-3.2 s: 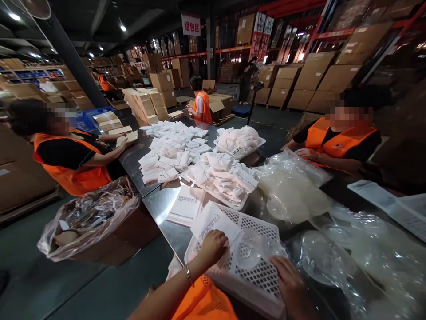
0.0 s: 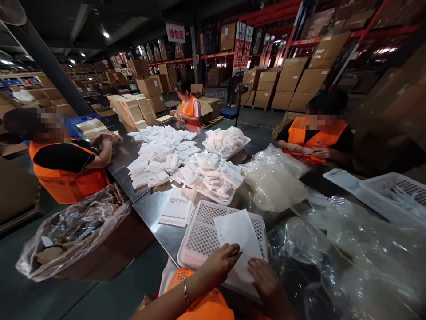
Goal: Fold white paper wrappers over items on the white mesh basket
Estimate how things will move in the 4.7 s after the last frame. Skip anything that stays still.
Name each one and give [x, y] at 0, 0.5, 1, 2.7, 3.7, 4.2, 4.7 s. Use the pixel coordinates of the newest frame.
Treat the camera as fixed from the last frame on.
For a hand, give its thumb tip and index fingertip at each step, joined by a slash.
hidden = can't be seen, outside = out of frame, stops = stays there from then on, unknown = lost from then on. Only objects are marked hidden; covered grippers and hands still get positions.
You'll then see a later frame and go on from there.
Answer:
white paper wrapper: [238, 240] [241, 239] [238, 240] [233, 239] [239, 243] [239, 233] [243, 227]
left hand: [232, 261]/[244, 257] [232, 265]/[245, 255] [225, 254]/[218, 251] [207, 238]/[214, 227] [224, 253]/[236, 248] [224, 239]/[229, 236] [222, 222]/[223, 231]

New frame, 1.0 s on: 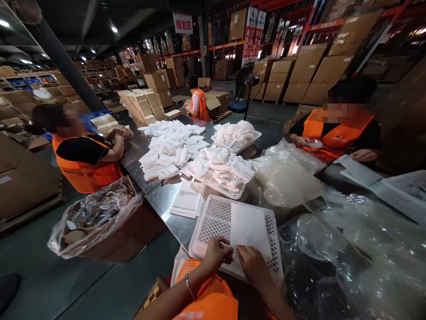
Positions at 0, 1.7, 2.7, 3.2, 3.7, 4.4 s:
white paper wrapper: [249, 233] [243, 232] [249, 236] [250, 227] [254, 221] [250, 222]
left hand: [236, 246]/[228, 243] [217, 230]/[224, 219] [234, 244]/[247, 240] [235, 231]/[239, 229] [232, 215]/[234, 224] [230, 213]/[231, 221]

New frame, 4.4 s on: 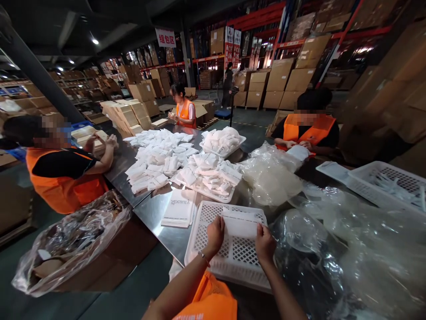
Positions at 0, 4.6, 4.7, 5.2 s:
white paper wrapper: [241, 224] [229, 224] [234, 224] [235, 227]
white paper wrapper: [179, 210] [196, 216] [194, 212] [185, 207]
left hand: [222, 217]/[223, 225] [187, 216]/[187, 210] [183, 213]/[184, 206] [174, 205]/[175, 199]
right hand: [258, 225]/[256, 228] [234, 224]/[233, 221] [239, 226]/[238, 222] [232, 203]/[231, 198]

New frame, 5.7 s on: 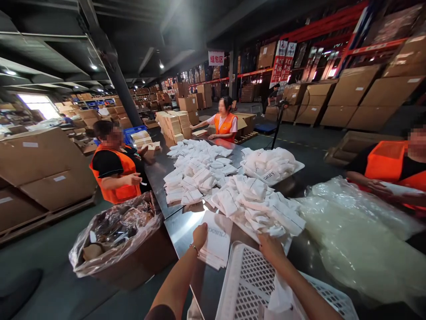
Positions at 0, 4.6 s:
white paper wrapper: [215, 240] outside
right hand: [264, 242]/[259, 241] outside

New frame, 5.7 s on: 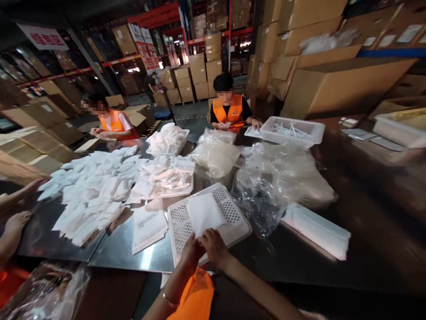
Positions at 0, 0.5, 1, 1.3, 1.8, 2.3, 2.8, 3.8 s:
white paper wrapper: [206, 214] [205, 220] [207, 219] [206, 213] [203, 203] [211, 215] [208, 208] [209, 209]
left hand: [204, 236]/[202, 230] [195, 242]/[192, 232] [192, 230]/[199, 217] [198, 220]/[206, 211] [195, 211]/[204, 205] [202, 230]/[210, 220] [197, 217]/[201, 225] [192, 215]/[195, 217]

